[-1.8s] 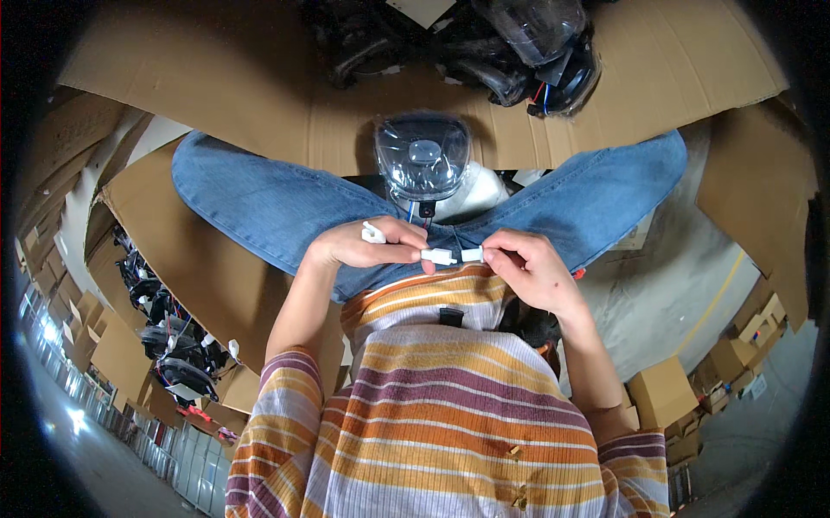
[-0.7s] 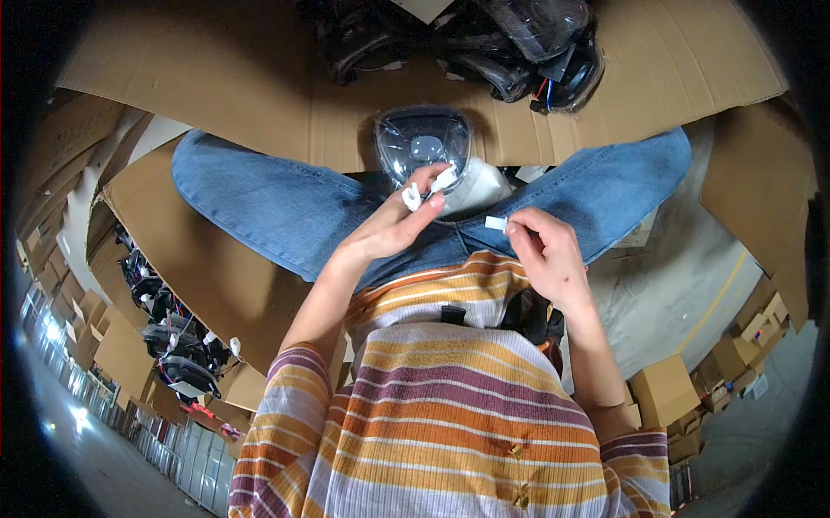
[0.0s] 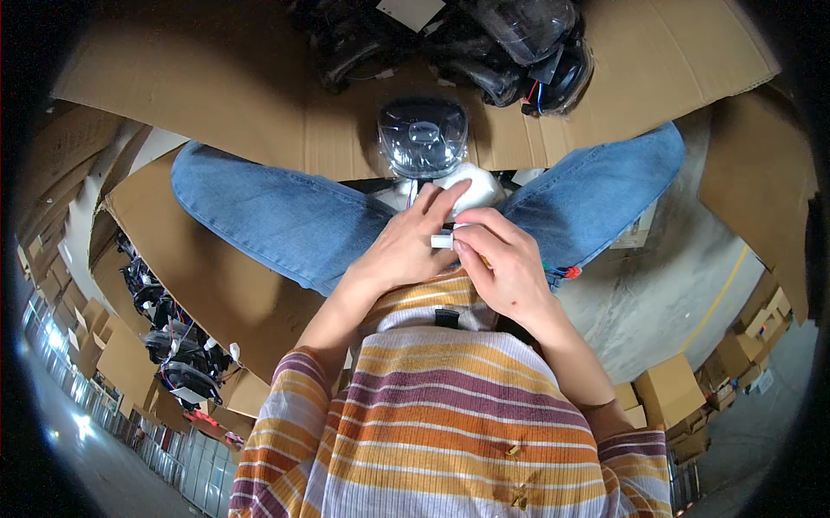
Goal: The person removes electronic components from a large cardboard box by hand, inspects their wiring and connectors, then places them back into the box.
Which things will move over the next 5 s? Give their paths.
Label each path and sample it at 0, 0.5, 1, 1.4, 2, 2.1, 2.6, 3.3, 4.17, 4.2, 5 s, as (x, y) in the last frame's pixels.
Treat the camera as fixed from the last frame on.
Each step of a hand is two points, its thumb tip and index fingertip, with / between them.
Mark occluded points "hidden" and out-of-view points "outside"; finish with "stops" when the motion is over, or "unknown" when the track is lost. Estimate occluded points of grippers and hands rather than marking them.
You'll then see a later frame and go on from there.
clear-lens headlight with wires: (423, 137) (415, 137) (417, 128) (350, 206) (202, 415) (225, 405) hidden hidden hidden hidden hidden
clear-lens headlight with wires: (525, 23) (525, 23) (525, 23) (525, 23) (525, 23) (525, 23) (525, 23) (415, 98) (401, 228) (398, 227) (339, 164)
white test plug with cable: (442, 241) (477, 250) (480, 238) (512, 238) (457, 260) (456, 260) (488, 248) (500, 288) (517, 353) (517, 354) (517, 337)
left hand: (451, 246)/(458, 186) (431, 240)/(456, 212) (435, 231)/(458, 204) (183, 379)/(166, 351) (166, 411)/(145, 395) (174, 331)/(160, 304) outside (355, 139)/(381, 137) (442, 323)/(456, 317) (443, 327)/(453, 325) (443, 292)/(430, 282)
right hand: (458, 250)/(462, 241) (495, 251)/(494, 251) (494, 241)/(494, 242) (525, 243)/(520, 239) (474, 261)/(475, 253) (475, 260)/(475, 254) (504, 251)/(505, 247) (517, 291)/(519, 285) (530, 351)/(529, 343) (530, 351)/(529, 343) (530, 337)/(529, 328)

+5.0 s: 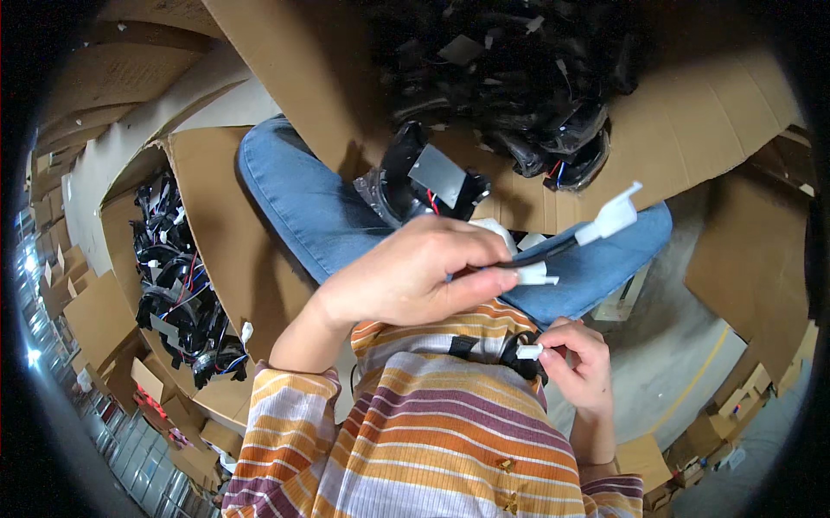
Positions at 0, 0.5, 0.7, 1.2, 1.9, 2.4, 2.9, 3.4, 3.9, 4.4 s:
clear-lens headlight with wires: (421, 184) (505, 211) (397, 174) (319, 137) (351, 266) (360, 261) stops
white test plug with cable: (529, 352) (542, 341) (528, 339) (510, 332) (468, 340) (441, 354) (479, 334) (492, 355) (487, 354) (486, 344)
left hand: (506, 282)/(493, 278) (356, 154)/(396, 162) (225, 196)/(248, 186) (201, 233)/(216, 219) (379, 357)/(382, 366) (409, 360)/(410, 363) (411, 347)/(419, 342) (411, 356)/(421, 346) stops
right hand: (540, 353)/(541, 345) (554, 343)/(553, 338) (541, 341)/(541, 336) (523, 335)/(524, 329) (484, 344)/(485, 339) (456, 356)/(461, 351) (496, 337)/(495, 331) (505, 353)/(503, 348) (505, 357)/(510, 352) (503, 346)/(507, 345)

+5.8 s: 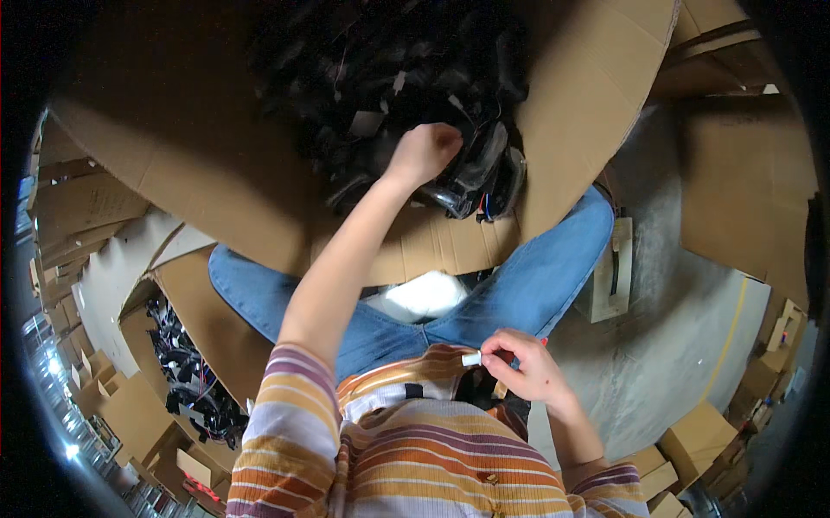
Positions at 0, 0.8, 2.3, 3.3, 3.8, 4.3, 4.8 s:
clear-lens headlight with wires: (477, 158) (453, 183) (371, 290) (364, 291) (368, 274) (366, 289) (370, 287)
white test plug with cable: (471, 359) (469, 348) (443, 397) (440, 348) (429, 320) (469, 366) (464, 365)
left hand: (453, 144)/(450, 136) (461, 148)/(461, 148) (380, 348)/(390, 327) (389, 335)/(404, 310) (386, 323)/(402, 299) (373, 344)/(382, 338) (372, 342)/(381, 337)
right hand: (485, 362)/(487, 355) (483, 350)/(484, 345) (454, 396)/(452, 389) (453, 350)/(458, 350) (445, 327)/(450, 325) (483, 367)/(481, 362) (477, 368)/(476, 362)

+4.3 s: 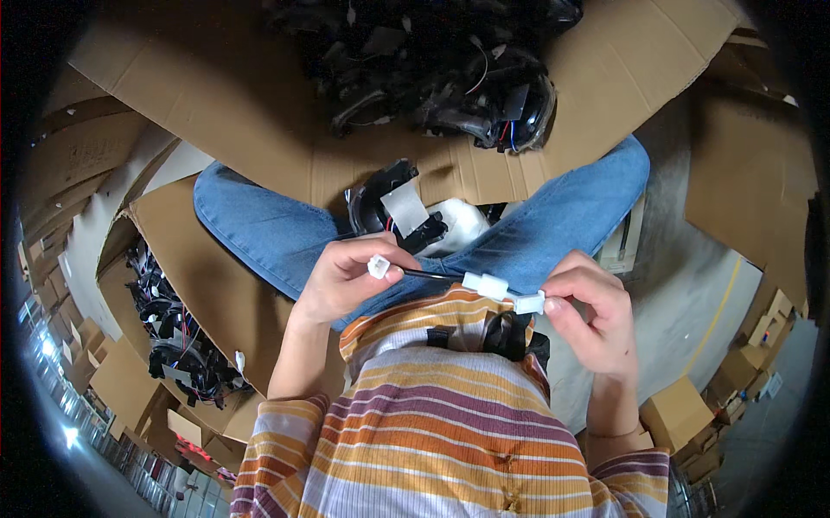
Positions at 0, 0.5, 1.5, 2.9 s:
clear-lens headlight with wires: (393, 210) (398, 208) (398, 217) (170, 480)
white test plug with cable: (528, 304) (520, 304) (520, 289) (537, 234)
left hand: (404, 277)/(414, 271) (402, 276)/(413, 270) (401, 273)/(411, 269) outside/(166, 517)
right hand: (544, 306)/(544, 300) (534, 308)/(535, 300) (538, 291)/(542, 287) (547, 237)/(546, 241)

